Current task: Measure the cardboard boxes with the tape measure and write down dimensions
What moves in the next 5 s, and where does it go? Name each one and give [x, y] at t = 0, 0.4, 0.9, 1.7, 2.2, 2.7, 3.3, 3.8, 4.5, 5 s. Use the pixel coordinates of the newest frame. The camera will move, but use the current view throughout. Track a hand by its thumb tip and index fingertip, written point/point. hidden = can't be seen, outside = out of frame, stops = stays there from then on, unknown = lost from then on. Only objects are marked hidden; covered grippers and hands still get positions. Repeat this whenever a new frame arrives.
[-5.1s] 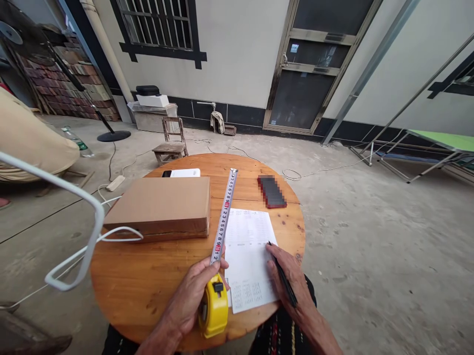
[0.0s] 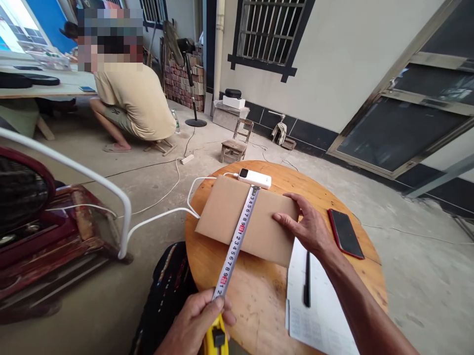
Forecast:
yellow tape measure: hidden [219, 338] [204, 326] hidden hidden [206, 321] [216, 323] [215, 323] [213, 324] [147, 309]
brown cardboard box: [247, 220] [248, 219] [252, 209] [252, 220] [259, 207] [259, 210] [259, 210] [259, 210] [260, 209] [258, 213]
right hand: [276, 213]/[282, 197] [275, 210]/[283, 195] [272, 228]/[277, 195] [286, 234]/[276, 213] [291, 188]/[286, 203] [294, 189]/[285, 202] [292, 189]/[285, 202] [292, 189]/[284, 203] [294, 189]/[283, 201] [298, 193]/[287, 207]

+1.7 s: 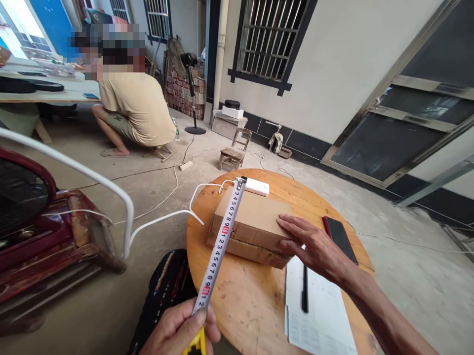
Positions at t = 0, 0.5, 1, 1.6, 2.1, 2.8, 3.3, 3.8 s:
yellow tape measure: hidden hidden [209, 325] [218, 328] [217, 327] [216, 328] [154, 310] hidden
brown cardboard box: [253, 226] [260, 213] [260, 216] [260, 216] [260, 216] [261, 215] [259, 219] [258, 219]
right hand: [285, 239]/[276, 219] [289, 195]/[285, 210] [293, 196]/[284, 208] [291, 197]/[284, 209] [290, 197]/[283, 210] [292, 197]/[282, 208] [296, 200]/[286, 213] [295, 202]/[285, 215]

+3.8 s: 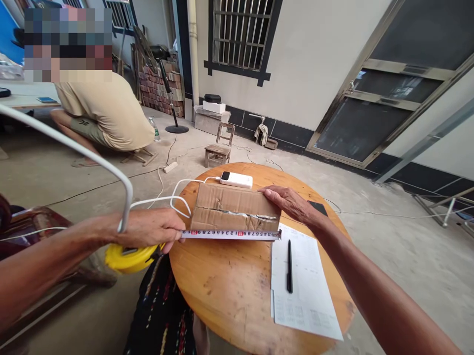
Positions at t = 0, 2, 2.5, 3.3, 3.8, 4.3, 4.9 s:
yellow tape measure: hidden [100, 330] [170, 321] [259, 311] [278, 266] [274, 268] [273, 263]
black pen: [290, 266] [290, 266] [290, 266] [340, 262] [332, 259] [311, 263] [309, 243]
brown cardboard box: [236, 212] [232, 222] [229, 196] stops
right hand: [268, 190]/[262, 204] [261, 234]/[256, 211] [254, 214]/[254, 198] [333, 262]/[330, 261] [315, 249]/[312, 248] [299, 262]/[293, 247] [292, 235]/[290, 238]

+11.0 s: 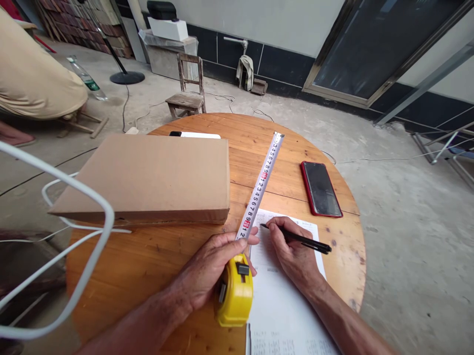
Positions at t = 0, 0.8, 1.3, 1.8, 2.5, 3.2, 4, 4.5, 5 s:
yellow tape measure: [235, 290] [234, 291] [234, 291] [234, 291] [234, 290] [234, 291] [235, 291] [234, 293] [230, 301]
black pen: [296, 238] [298, 238] [299, 235] [303, 235] [298, 236] [300, 237] [307, 225] [292, 262] [290, 254]
left hand: [248, 239]/[258, 237] [249, 237]/[258, 238] [249, 238]/[258, 240] [249, 238]/[259, 240] [249, 239]/[259, 242] [249, 237]/[259, 240] [252, 241]/[262, 245] [252, 247]/[260, 247] [252, 253]/[262, 248]
right hand: [272, 225]/[268, 230] [272, 225]/[268, 230] [273, 224]/[270, 230] [276, 223]/[273, 229] [273, 224]/[270, 229] [274, 224]/[270, 229] [290, 218]/[289, 202] [309, 275]/[284, 253] [271, 290]/[253, 272]

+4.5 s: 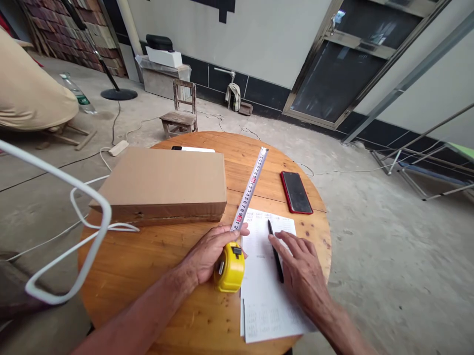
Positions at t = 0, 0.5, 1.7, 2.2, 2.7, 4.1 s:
yellow tape measure: [230, 267] [228, 271] hidden outside outside hidden
brown cardboard box: [164, 185] [164, 185] [161, 200] [151, 216] [156, 211] [163, 208]
right hand: [286, 254]/[268, 240] [259, 270]/[244, 258] [168, 192]/[183, 156] [168, 205]/[170, 168] [169, 199]/[173, 159] [184, 241]/[165, 181]

